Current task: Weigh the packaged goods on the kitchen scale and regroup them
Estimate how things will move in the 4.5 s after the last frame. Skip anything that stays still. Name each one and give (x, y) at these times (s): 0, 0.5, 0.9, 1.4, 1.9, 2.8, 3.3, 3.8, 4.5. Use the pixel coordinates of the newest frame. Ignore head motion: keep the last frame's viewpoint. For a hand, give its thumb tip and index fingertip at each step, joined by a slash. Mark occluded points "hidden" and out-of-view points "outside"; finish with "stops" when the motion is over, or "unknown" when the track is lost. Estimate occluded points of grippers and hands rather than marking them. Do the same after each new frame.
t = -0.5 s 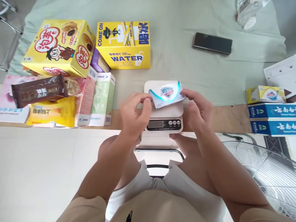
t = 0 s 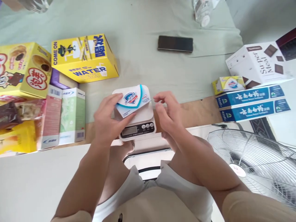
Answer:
white and blue soap box: (132, 100) (220, 63) (240, 73) (236, 75) (237, 75) (233, 85) stops
yellow WATER box: (85, 58) (85, 58) (85, 58) (85, 58) (85, 58) (85, 58) (85, 58) (94, 62) (115, 66)
left hand: (132, 111)/(125, 96) (216, 82)/(220, 44) (236, 85)/(237, 69) (241, 76)/(233, 76) (244, 76)/(237, 76) (85, 83)/(89, 89) (66, 72)/(56, 62) (58, 71)/(65, 67) (76, 78)/(93, 71)
right hand: (157, 103)/(153, 101) (186, 87)/(187, 88) (220, 86)/(220, 90) (222, 86)/(224, 87) (225, 84)/(226, 87) (169, 78)/(169, 84) (137, 72)/(139, 75) (124, 65)/(128, 58) (123, 74)/(123, 62)

